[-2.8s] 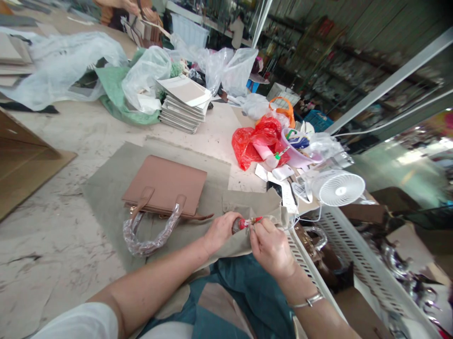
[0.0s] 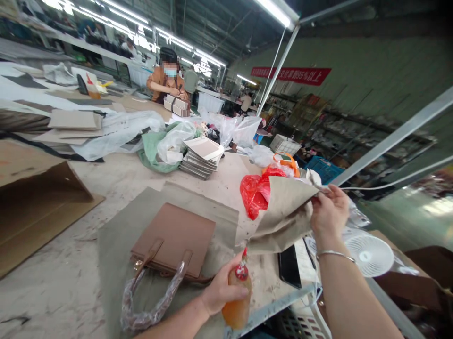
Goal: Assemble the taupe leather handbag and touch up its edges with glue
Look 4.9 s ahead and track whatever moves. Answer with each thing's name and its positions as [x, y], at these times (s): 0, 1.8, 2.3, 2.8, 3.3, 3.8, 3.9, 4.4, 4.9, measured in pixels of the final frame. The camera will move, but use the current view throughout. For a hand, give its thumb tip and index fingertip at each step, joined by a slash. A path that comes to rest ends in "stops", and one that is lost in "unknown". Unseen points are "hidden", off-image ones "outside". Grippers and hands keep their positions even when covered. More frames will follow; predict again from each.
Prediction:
taupe leather handbag: [174, 241] [174, 241] [174, 241] [174, 241] [178, 242] [186, 243] [186, 244] [199, 283] [207, 272]
amber glue bottle with red nozzle: [237, 297] [242, 295] [262, 283] [271, 282] [281, 282] stops
grey-beige cloth piece: [283, 215] [259, 238] stops
left hand: [248, 298]/[249, 254] [251, 301]/[244, 255] [246, 315]/[240, 292] [128, 265]/[127, 247] [138, 262]/[148, 243] [160, 253]/[169, 238] [162, 258]/[170, 247] [168, 290]/[162, 298] [176, 276]/[180, 275]
right hand: [316, 196]/[328, 188] [252, 307]/[261, 275] [269, 310]/[274, 286] unknown

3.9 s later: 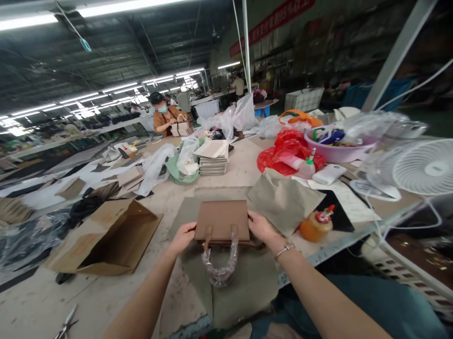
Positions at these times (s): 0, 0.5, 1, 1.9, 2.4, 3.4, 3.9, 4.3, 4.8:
taupe leather handbag: [222, 222] [239, 243] [242, 235] [238, 236] [238, 243] [223, 249] [231, 257] [233, 260] [248, 277]
left hand: [205, 233]/[210, 226] [212, 246]/[213, 254] [217, 240]/[222, 241] [230, 257]/[226, 269] [222, 258]/[224, 261] [201, 240]/[208, 243] unknown
right hand: [247, 220]/[240, 216] [263, 213]/[258, 209] [268, 296]/[264, 296] [248, 276]/[241, 266] unknown

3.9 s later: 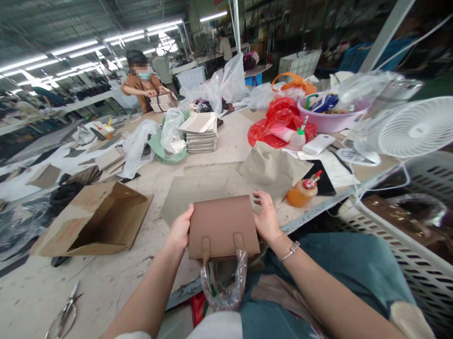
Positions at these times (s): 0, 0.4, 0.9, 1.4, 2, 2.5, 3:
taupe leather handbag: [223, 227] [224, 229] [238, 242] [235, 237] [244, 238] [230, 221] [227, 223]
right hand: [248, 207]/[249, 194] [244, 232]/[240, 220] [261, 262]/[260, 238] [266, 259]/[254, 245] [257, 283]/[254, 280] [259, 237]/[250, 223] [220, 287]/[236, 248]

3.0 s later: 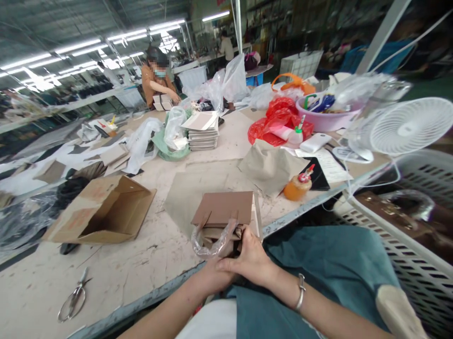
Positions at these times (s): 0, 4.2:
left hand: [243, 258]/[244, 248] [249, 238]/[249, 236]
right hand: [220, 268]/[234, 235] [260, 248]/[250, 244]

